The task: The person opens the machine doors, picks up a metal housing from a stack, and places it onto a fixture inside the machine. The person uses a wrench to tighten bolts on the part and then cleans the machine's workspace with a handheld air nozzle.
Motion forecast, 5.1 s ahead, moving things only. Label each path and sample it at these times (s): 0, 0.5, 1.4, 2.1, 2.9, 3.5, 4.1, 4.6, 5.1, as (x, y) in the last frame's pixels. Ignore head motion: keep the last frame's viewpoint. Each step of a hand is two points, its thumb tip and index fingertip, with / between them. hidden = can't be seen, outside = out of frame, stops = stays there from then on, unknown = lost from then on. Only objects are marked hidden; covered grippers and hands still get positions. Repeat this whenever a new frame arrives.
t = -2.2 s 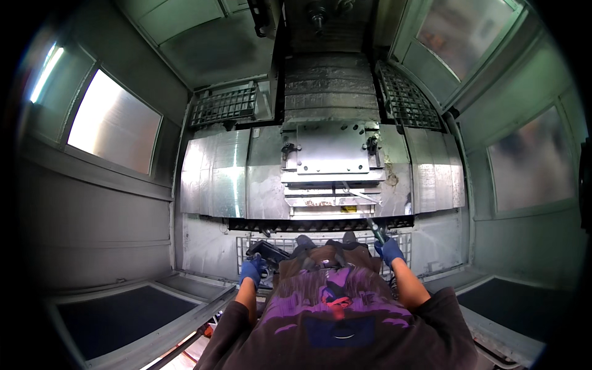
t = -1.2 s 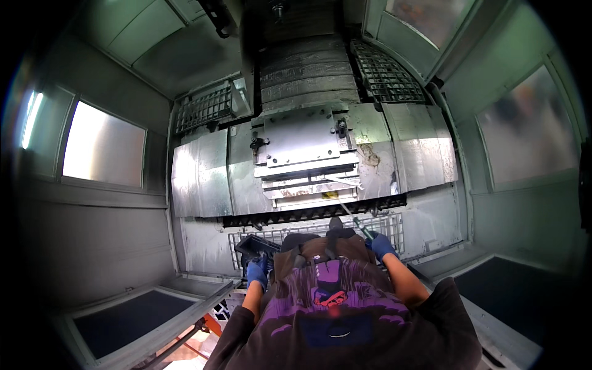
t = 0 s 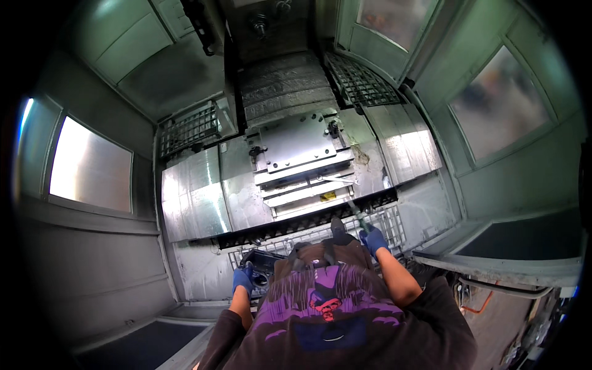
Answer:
green air blow gun with long metal nozzle: (363, 222) (355, 207) (356, 224) (343, 219) (380, 225) (352, 161) (345, 145) (344, 146) (318, 176)
left hand: (249, 262)/(250, 268) (250, 275)/(254, 277) (258, 269)/(262, 275) (263, 278)/(266, 282) (270, 280)/(272, 281) (276, 295)/(272, 291) (294, 317)/(296, 317) (297, 312)/(300, 315) (313, 323)/(314, 323)
right hand: (360, 233)/(361, 228) (351, 217)/(353, 213) (359, 231)/(359, 225) (346, 234)/(347, 227) (380, 236)/(381, 234) (348, 169)/(352, 174) (342, 153)/(346, 157) (342, 155)/(345, 158) (323, 184)/(326, 185)

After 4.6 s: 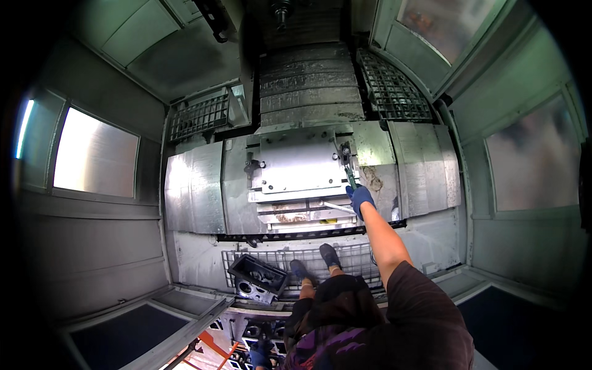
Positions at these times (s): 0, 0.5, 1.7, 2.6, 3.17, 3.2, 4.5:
green air blow gun with long metal nozzle: (351, 177) (313, 210) (351, 254) (348, 229) (306, 199) (305, 199) (339, 295)
left hand: (263, 340)/(267, 341) (277, 352)/(278, 350) (199, 361)/(199, 363) (189, 357)/(184, 356) (217, 360)/(210, 358) (219, 361)/(211, 358) outside
right hand: (347, 188)/(350, 191) (315, 223)/(320, 222) (345, 263)/(348, 260) (340, 236)/(343, 236) (305, 210)/(309, 212) (304, 210)/(308, 211) (354, 301)/(356, 299)

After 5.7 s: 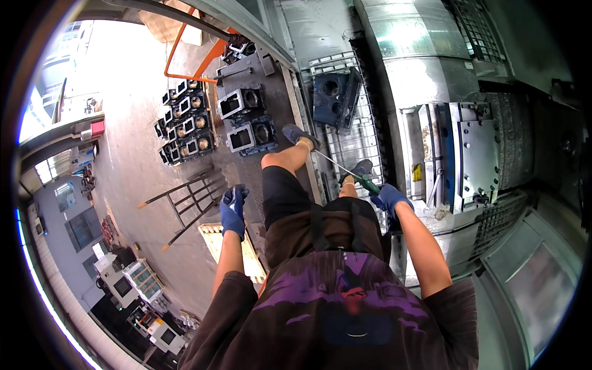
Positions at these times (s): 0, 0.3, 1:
green air blow gun with long metal nozzle: (367, 185) (385, 194) (467, 261)
left hand: (238, 188)/(242, 188) (240, 205)/(243, 205) (232, 201)/(234, 201)
right hand: (373, 197)/(377, 199) (388, 208)/(394, 209) (475, 278)/(473, 268)

